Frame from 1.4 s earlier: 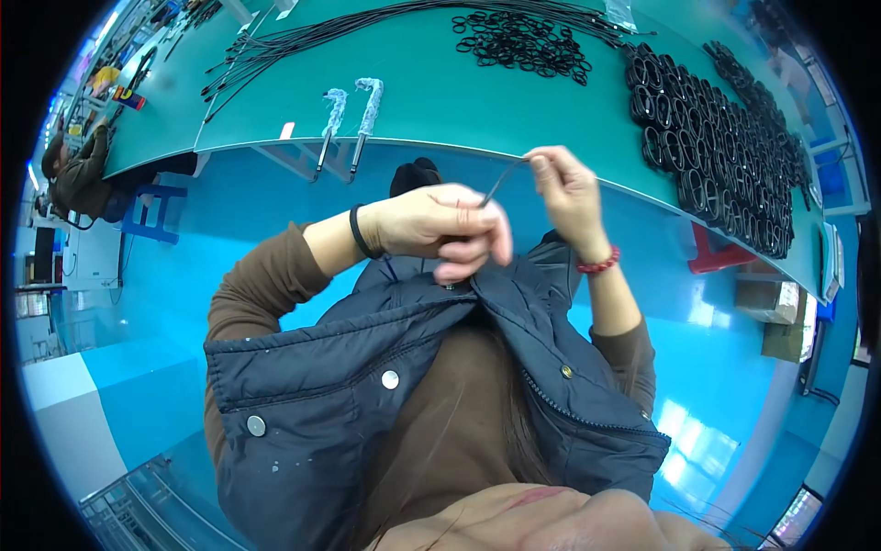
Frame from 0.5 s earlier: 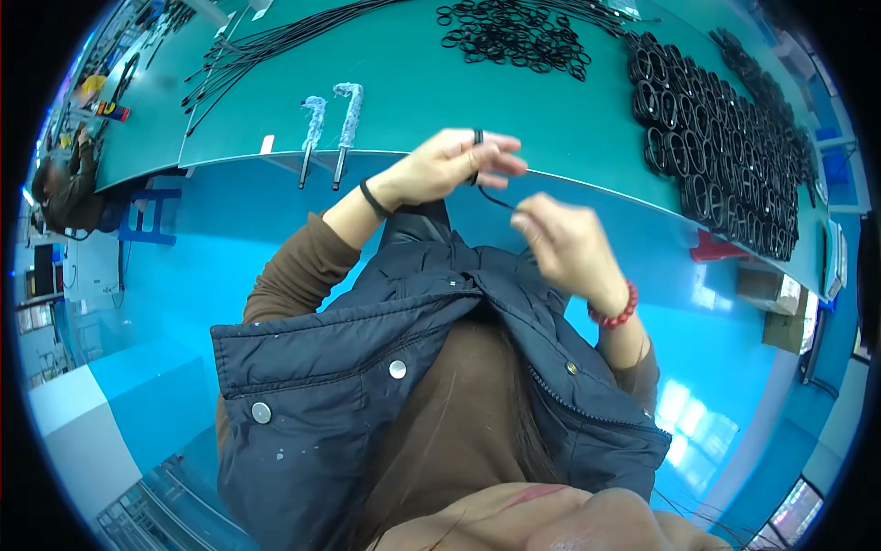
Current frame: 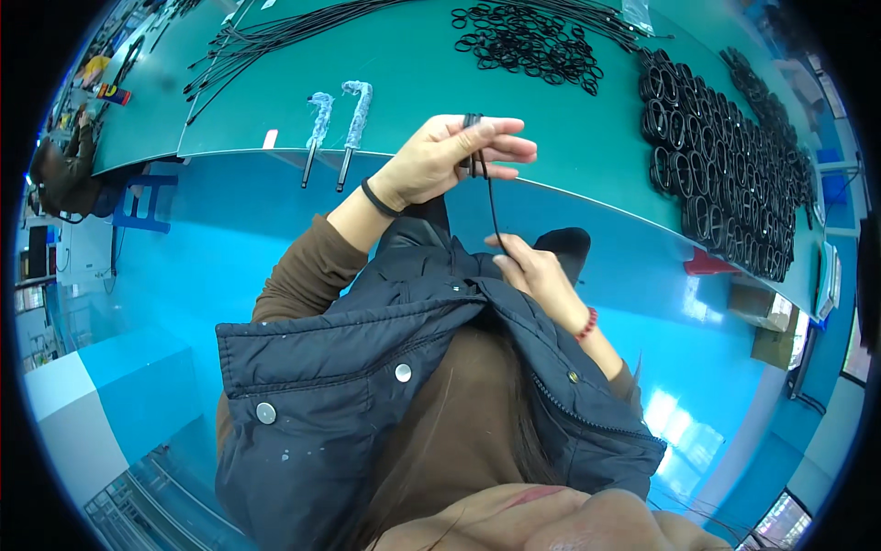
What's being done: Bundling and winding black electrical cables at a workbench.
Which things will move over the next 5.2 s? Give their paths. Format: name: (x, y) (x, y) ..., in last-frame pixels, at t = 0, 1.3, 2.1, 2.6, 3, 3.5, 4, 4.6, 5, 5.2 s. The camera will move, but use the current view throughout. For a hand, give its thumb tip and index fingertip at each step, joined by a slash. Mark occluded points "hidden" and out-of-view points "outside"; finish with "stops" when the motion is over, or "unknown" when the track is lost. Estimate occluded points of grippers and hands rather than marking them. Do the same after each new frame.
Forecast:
black electrical cable: (479, 157) (479, 193) (487, 179) (496, 185) (514, 182) (517, 175) (509, 188) stops
left hand: (494, 134)/(528, 138) (492, 194)/(524, 194) (499, 185)/(514, 193) (511, 193)/(523, 202) (506, 180)/(517, 183) (510, 204)/(514, 205) (502, 206)/(515, 212) (497, 202)/(512, 208) (500, 210)/(514, 219) (496, 210)/(511, 221)
right hand: (504, 252)/(497, 244) (518, 200)/(505, 201) (516, 160)/(509, 145) (510, 161)/(479, 162) (505, 163)/(495, 165) (496, 176)/(492, 156) (517, 192)/(500, 139) (520, 182)/(511, 143) (509, 192)/(493, 140) (492, 195)/(485, 143)

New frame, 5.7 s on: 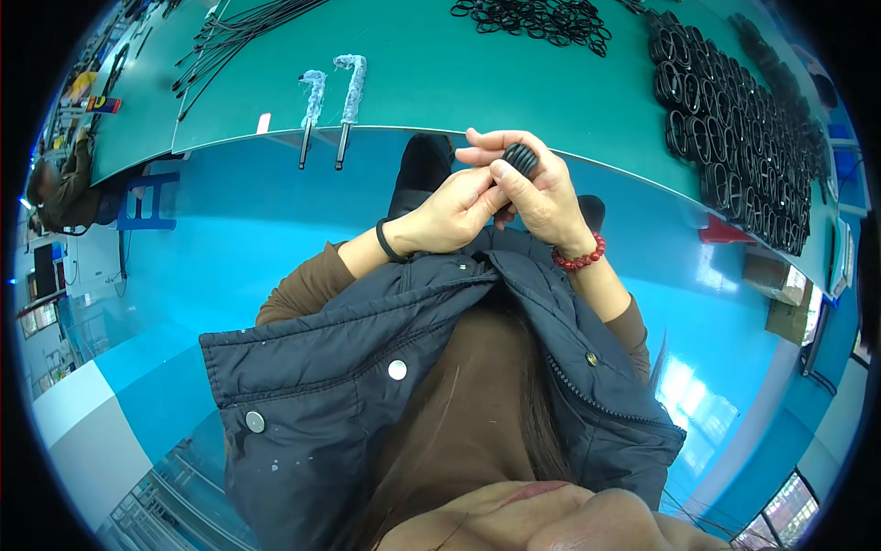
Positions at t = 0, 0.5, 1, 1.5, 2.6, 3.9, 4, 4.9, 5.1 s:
black electrical cable: (518, 161) (513, 156) (457, 111) (446, 91) (481, 58) (535, 115) (530, 107) (524, 102) (522, 112)
black rubber band: hidden hidden hidden hidden (504, 94) (526, 122) (522, 115) hidden hidden
left hand: (510, 188)/(518, 197) (508, 185)/(517, 188) (464, 141)/(474, 139) (457, 114)/(465, 114) (488, 65)/(497, 72) (521, 138)/(516, 136) (522, 131)/(519, 133) (505, 106)/(515, 109) (508, 120)/(510, 117)
right hand: (495, 165)/(483, 136) (494, 155)/(481, 131) (536, 39)/(540, 33) (559, 35)/(558, 33) (521, 95)/(517, 94) (543, 130)/(515, 76) (530, 130)/(515, 88) (523, 93)/(517, 85) (518, 99)/(512, 93)

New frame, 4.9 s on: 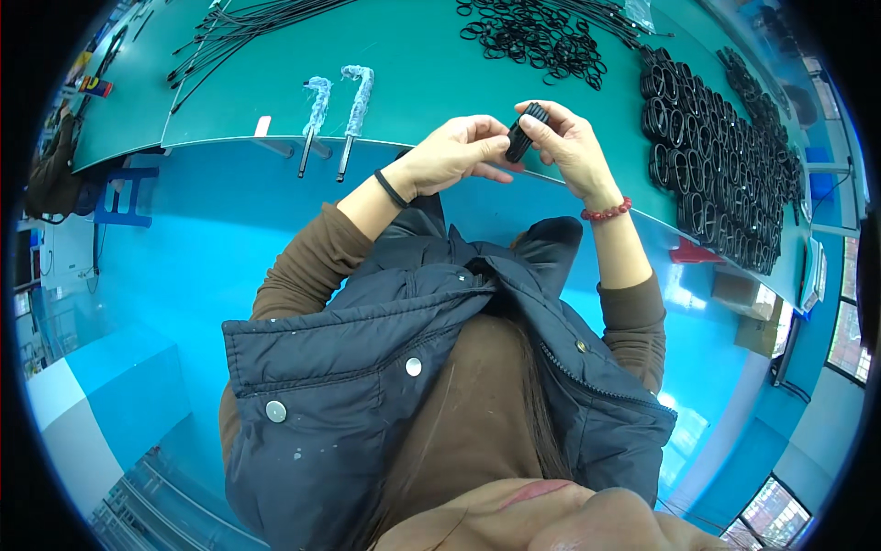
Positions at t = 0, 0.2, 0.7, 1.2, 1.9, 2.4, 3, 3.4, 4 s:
black electrical cable: (524, 132) (521, 141) (519, 145) (516, 136) (726, 203) hidden hidden hidden hidden
left hand: (508, 135)/(516, 137) (508, 148)/(509, 145) (508, 155)/(512, 151) (501, 165)/(500, 130) (501, 147)/(508, 127) (485, 130)/(493, 114) outside (347, 1)/outside unknown
right hand: (525, 123)/(519, 115) (520, 128)/(513, 122) (526, 127)/(517, 128) (517, 128)/(515, 120) (715, 202)/(729, 208) (740, 238)/(752, 241) (622, 76)/(625, 70) outside outside

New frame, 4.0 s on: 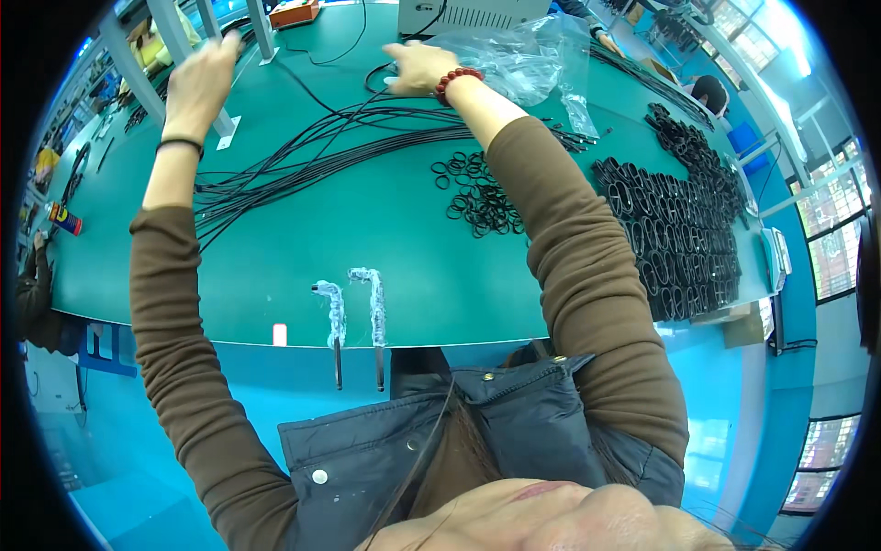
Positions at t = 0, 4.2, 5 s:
black electrical cable: (317, 101) (638, 443) (512, 396)
left hand: (227, 53)/(225, 45) (599, 498)/(595, 508) (536, 438)/(557, 458)
right hand: (386, 78)/(381, 55) (793, 430)/(789, 425) (521, 389)/(514, 393)

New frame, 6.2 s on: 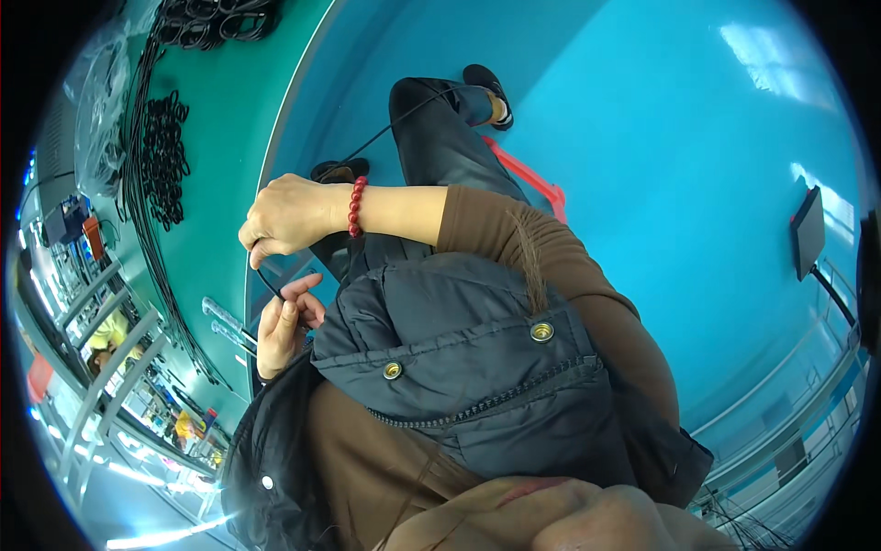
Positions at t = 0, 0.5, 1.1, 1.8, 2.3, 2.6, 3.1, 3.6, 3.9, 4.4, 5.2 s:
black electrical cable: (268, 282) (246, 260) (253, 274) (250, 282) (226, 271) (261, 284) (269, 281) (239, 278) (213, 272) (256, 277) (235, 265)
left hand: (292, 298)/(317, 280) (195, 306)/(210, 260) (243, 266)/(263, 230) (232, 278)/(247, 232) (206, 285)/(197, 243) (255, 284)/(262, 242) (254, 307)/(243, 267) (227, 314)/(203, 276) (197, 288)/(178, 260) (242, 290)/(245, 249) (229, 266)/(228, 236)
right hand: (257, 260)/(268, 249) (279, 251)/(281, 244) (238, 257)/(234, 260) (237, 265)/(228, 269) (319, 261)/(313, 259) (239, 258)/(234, 256) (264, 221)/(258, 223) (254, 228)/(238, 232) (319, 236)/(302, 234) (229, 236)/(232, 236) (238, 246)/(228, 248)

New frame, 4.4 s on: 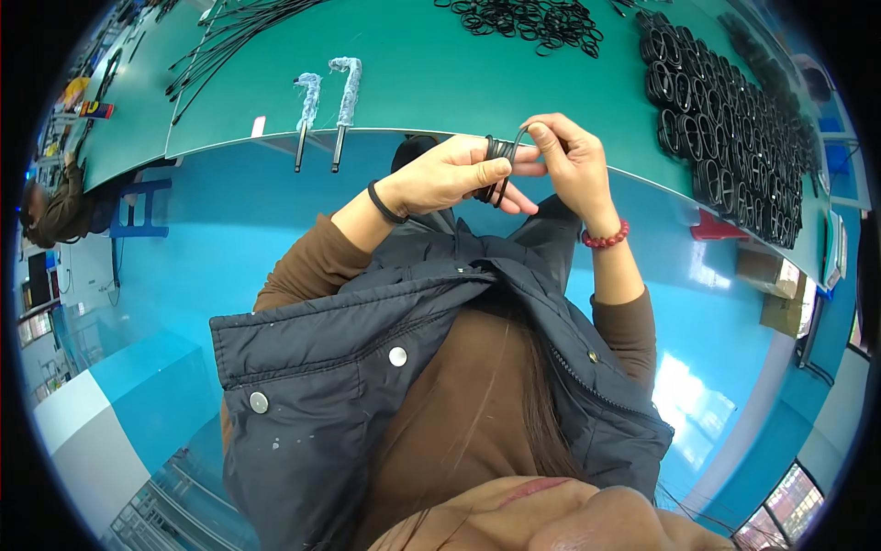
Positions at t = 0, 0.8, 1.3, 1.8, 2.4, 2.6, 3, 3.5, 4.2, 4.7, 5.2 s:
black electrical cable: (496, 169) (499, 140) (496, 154) (496, 154) (502, 153) (496, 158) (505, 162) (508, 159) (520, 152) (526, 157) (527, 156)
left hand: (511, 170)/(538, 163) (510, 141)/(529, 133) (509, 147)/(528, 153) (513, 148)/(537, 145) (512, 152)/(536, 143) (513, 157)/(534, 153) (520, 161)/(537, 156) (528, 160)/(543, 157) (539, 153)/(551, 152) (547, 165)/(559, 160) (541, 168)/(552, 163)
right hand: (532, 136)/(525, 135) (533, 152)/(533, 142) (515, 127)/(494, 126) (555, 132)/(505, 139) (572, 120)/(523, 118) (551, 126)/(513, 131) (538, 141)/(524, 126) (565, 123)/(508, 127) (558, 128)/(537, 141) (560, 131)/(538, 142) (520, 139)/(505, 138)

